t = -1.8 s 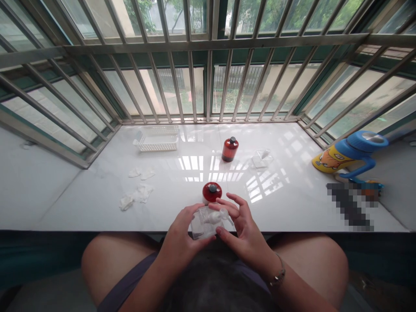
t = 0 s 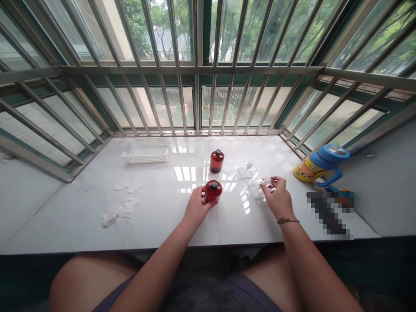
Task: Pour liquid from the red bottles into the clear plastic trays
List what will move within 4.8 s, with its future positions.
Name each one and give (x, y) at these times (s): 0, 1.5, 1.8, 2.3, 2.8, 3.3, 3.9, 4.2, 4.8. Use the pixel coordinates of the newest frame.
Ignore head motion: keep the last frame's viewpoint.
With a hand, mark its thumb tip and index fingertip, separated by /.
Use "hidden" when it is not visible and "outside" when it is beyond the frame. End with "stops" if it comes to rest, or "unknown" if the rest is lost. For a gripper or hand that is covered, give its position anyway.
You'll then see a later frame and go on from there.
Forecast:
red bottle: (212, 192) (221, 177) (221, 177) (221, 177) (221, 177) (221, 177) (218, 165) stops
red bottle: (216, 161) (192, 173) (180, 185) (166, 200) stops
clear square plastic container: (245, 172) (245, 172) (245, 172) (244, 171) (237, 189) (224, 202) (222, 186) (221, 183) (223, 186)
white pump dispenser top: (248, 166) (248, 166) (248, 166) (245, 163) hidden hidden hidden hidden (226, 182)
small black bottle cap: (218, 153) (190, 166) (181, 179) (164, 195) stops
left hand: (215, 200)/(208, 188) (182, 202)/(175, 192) (191, 193)/(175, 177) (175, 199)/(167, 189) stops
right hand: (261, 183)/(271, 179) (187, 170)/(189, 167) (180, 183)/(177, 176) (239, 163)/(242, 159) (240, 181)/(239, 181) (227, 195)/(224, 195) (220, 175)/(216, 178) (217, 171)/(215, 174) (256, 202)/(260, 190)

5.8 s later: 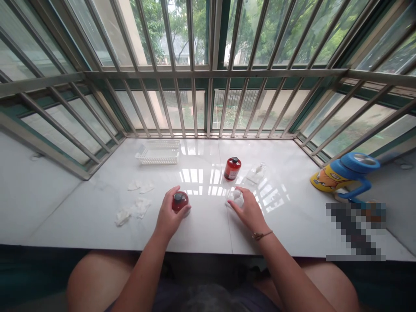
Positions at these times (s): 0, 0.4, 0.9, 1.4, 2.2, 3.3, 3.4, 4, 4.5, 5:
clear square plastic container: (236, 198) (244, 211) (244, 211) (244, 211) (244, 211) (222, 233) (220, 233) stops
white pump dispenser top: (237, 194) (247, 208) (247, 207) (247, 207) (247, 207) (223, 228) (221, 228) (220, 229) stops
small black bottle cap: (177, 197) (180, 196) (179, 196) (173, 193) (157, 217) (160, 219) stops
left hand: (187, 203)/(179, 189) (184, 198)/(181, 194) (187, 199)/(179, 192) (178, 195)/(177, 190) (152, 216)/(159, 206) (223, 234)/(226, 226) (221, 235)/(225, 224) (224, 247)/(217, 226) (221, 245)/(214, 223) (220, 244)/(216, 224)
right hand: (230, 200)/(235, 188) (239, 213)/(246, 201) (238, 213)/(246, 200) (238, 212)/(246, 200) (238, 213)/(246, 200) (219, 238)/(223, 219) (219, 238)/(223, 220) (212, 240)/(222, 221) stops

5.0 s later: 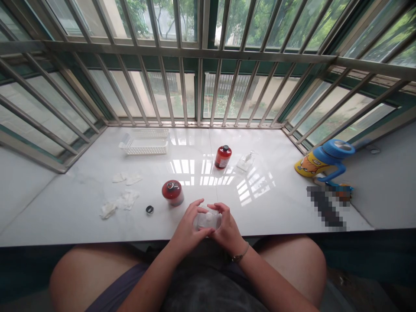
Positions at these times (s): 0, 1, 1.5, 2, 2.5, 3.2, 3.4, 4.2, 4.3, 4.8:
red bottle: (173, 192) (173, 192) (173, 192) (173, 192) (173, 192) (175, 197) (183, 205) (204, 229) (212, 235) (230, 226)
clear square plastic container: (208, 220) (209, 219) (207, 219) (207, 220) (206, 218) (204, 207) stops
white pump dispenser top: (208, 215) (202, 215) (173, 211) (139, 209) (114, 207) stops
left hand: (210, 229)/(207, 212) (205, 219)/(202, 211) (174, 215)/(170, 206) (125, 201)/(127, 197) (154, 197)/(147, 185) (187, 201)/(173, 186) (193, 211)/(179, 192) (219, 246)/(206, 208) (226, 255)/(214, 212) (212, 231)/(200, 192)
right hand: (202, 228)/(215, 206) (203, 226)/(213, 207) (202, 228)/(213, 207) (202, 228)/(212, 208) (202, 226)/(211, 206) (192, 223)/(196, 196) (188, 230)/(191, 200) (206, 267)/(212, 211) (206, 260)/(213, 212) (217, 239)/(232, 209)

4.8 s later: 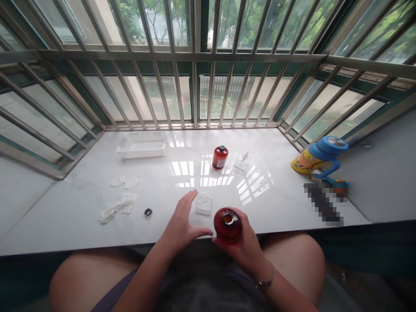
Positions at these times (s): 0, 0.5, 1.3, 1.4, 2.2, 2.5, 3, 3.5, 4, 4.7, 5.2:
red bottle: (228, 225) (234, 221) (225, 214) (226, 213) (226, 210) (226, 209) (226, 209) (226, 208) (226, 208) (228, 207) (229, 205)
clear square plastic container: (204, 205) (200, 204) (195, 220) (195, 220) (196, 221) stops
left hand: (210, 231)/(198, 193) (204, 213)/(198, 194) (200, 230)/(192, 206) (201, 230)/(193, 206) (203, 232)/(195, 208) (204, 233)/(195, 209) stops
right hand: (215, 239)/(229, 209) (222, 231)/(236, 206) (226, 218)/(224, 199) (228, 216)/(223, 198) (237, 210)/(223, 197) (237, 209)/(222, 197) (237, 207)/(222, 196) (236, 207)/(220, 197) (236, 207)/(220, 197) (237, 206)/(221, 196) (238, 203)/(222, 195)

